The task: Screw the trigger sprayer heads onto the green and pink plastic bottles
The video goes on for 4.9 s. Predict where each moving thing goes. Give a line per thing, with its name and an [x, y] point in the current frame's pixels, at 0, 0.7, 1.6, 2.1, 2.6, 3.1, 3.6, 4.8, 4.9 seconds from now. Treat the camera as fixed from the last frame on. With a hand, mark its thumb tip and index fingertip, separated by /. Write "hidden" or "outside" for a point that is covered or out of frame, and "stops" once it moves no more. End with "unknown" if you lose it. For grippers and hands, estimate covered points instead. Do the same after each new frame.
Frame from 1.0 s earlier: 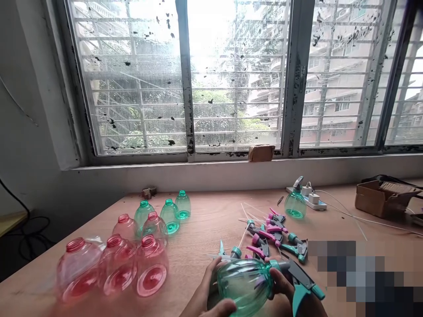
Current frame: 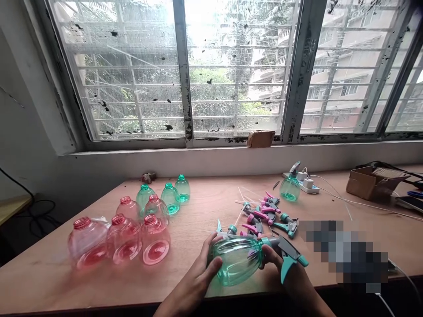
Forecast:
left hand: [223, 262]/[220, 234] [232, 275]/[222, 234] [223, 259]/[221, 233] [225, 263]/[223, 235] [234, 287]/[222, 235] [231, 280]/[221, 234] [226, 272]/[222, 235] [226, 268]/[218, 230] [217, 251]/[219, 233]
right hand: [263, 243]/[258, 247] [263, 242]/[262, 254] [263, 242]/[256, 245] [263, 241]/[257, 247] [263, 242]/[265, 255] [265, 242]/[262, 246] [266, 242]/[259, 242] [260, 250]/[252, 243] [260, 250]/[253, 248]

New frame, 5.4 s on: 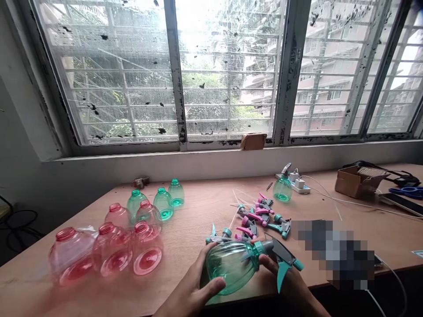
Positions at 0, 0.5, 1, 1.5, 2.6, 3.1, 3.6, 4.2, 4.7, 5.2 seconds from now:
green spray bottle with teal and grey trigger head: [237, 265] [237, 262] [240, 261] [289, 199] [301, 190] stops
translucent pink plastic bottle: [147, 249] [147, 249] [147, 249] [147, 249] [147, 249] [147, 249] [147, 249] [195, 240] [204, 252] [206, 253]
pink and grey trigger sprayer head: [249, 230] [249, 230] [249, 230] [249, 230] [249, 230] [249, 230] [249, 230] [249, 230] [264, 240] [291, 235]
left hand: [224, 280]/[221, 244] [233, 295]/[218, 245] [236, 296]/[221, 251] [247, 314]/[229, 251] [242, 304]/[234, 256] [196, 254]/[191, 239] [152, 245]/[125, 234] [195, 258]/[179, 230] [208, 263]/[195, 234] [197, 256]/[193, 237]
right hand: [258, 251]/[253, 257] [259, 247]/[251, 242] [259, 250]/[252, 247] [289, 185]/[296, 188] unknown

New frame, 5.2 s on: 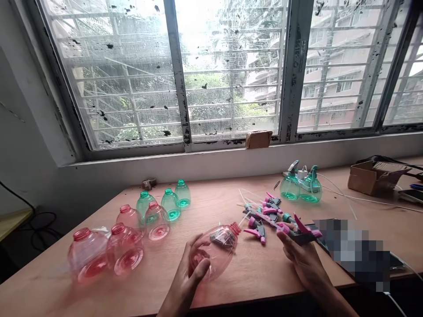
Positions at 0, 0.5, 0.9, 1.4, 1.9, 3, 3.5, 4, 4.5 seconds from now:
translucent pink plastic bottle: [213, 252] [208, 246] [210, 248] [230, 260] [232, 262] stops
pink and grey trigger sprayer head: [301, 234] [295, 235] [300, 234] [278, 253] [277, 249] [279, 247] stops
left hand: [205, 255]/[200, 236] [191, 242]/[198, 239] [191, 242]/[197, 236] [219, 264]/[216, 238] [223, 265]/[219, 239] [219, 265]/[220, 238] [217, 264]/[215, 236] [217, 267]/[219, 238] [220, 271]/[217, 236]
right hand: [276, 232]/[282, 230] [279, 235]/[281, 243] [284, 233]/[285, 242] [259, 264]/[259, 250] [260, 254]/[267, 273] [260, 252]/[272, 277] stops

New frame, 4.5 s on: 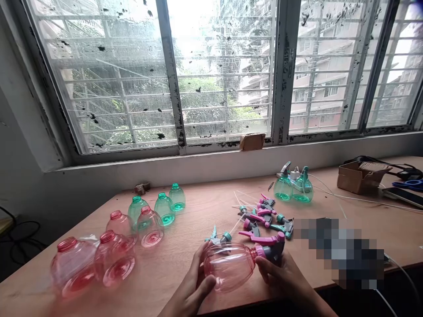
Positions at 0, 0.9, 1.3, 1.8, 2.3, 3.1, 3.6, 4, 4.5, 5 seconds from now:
left hand: [215, 278]/[212, 241] [225, 302]/[212, 242] [210, 269]/[212, 241] [208, 263]/[212, 242] [216, 286]/[214, 243] [223, 295]/[213, 242] [212, 277]/[213, 242] [212, 282]/[213, 242] [220, 301]/[214, 243] [224, 310]/[211, 242]

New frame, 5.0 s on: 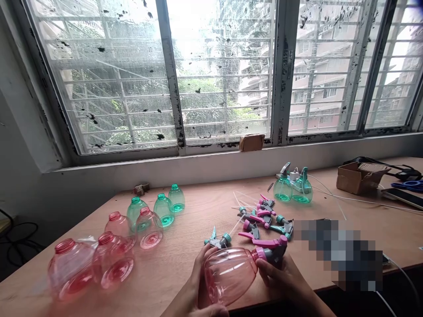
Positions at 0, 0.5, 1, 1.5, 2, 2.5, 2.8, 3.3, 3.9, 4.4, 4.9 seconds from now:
left hand: [224, 312]/[210, 243] [213, 280]/[215, 248] [219, 304]/[209, 244] [223, 305]/[213, 245] [220, 297]/[213, 244] [214, 286]/[212, 244] [218, 296]/[214, 245] [220, 302]/[211, 246] [223, 316]/[217, 251] [214, 284]/[213, 245] [218, 294]/[215, 249]

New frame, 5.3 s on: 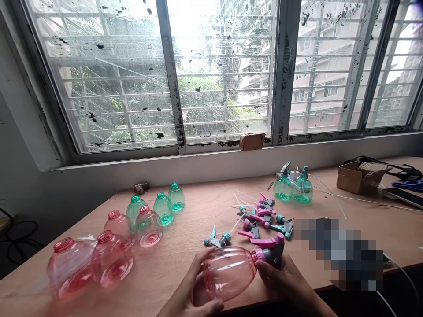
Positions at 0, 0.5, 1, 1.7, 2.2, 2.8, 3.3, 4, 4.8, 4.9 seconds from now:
translucent pink plastic bottle: [229, 272] [229, 272] [229, 272] [229, 271] [228, 274] [226, 270] [227, 273] [226, 274] [231, 277] [237, 282]
left hand: [221, 304]/[216, 249] [217, 293]/[214, 246] [214, 289]/[211, 244] [223, 301]/[212, 243] [214, 286]/[214, 249] [210, 277]/[210, 243] [219, 306]/[217, 251] [223, 308]/[215, 252] outside/[217, 253] outside/[220, 255]
right hand: [254, 261]/[267, 281] [254, 260]/[265, 278] [255, 260]/[266, 277] [253, 260]/[265, 279] [257, 255]/[260, 269] [254, 257]/[249, 251] [255, 256]/[253, 257] [254, 255]/[250, 255] [262, 283]/[253, 251] [258, 293]/[249, 257]

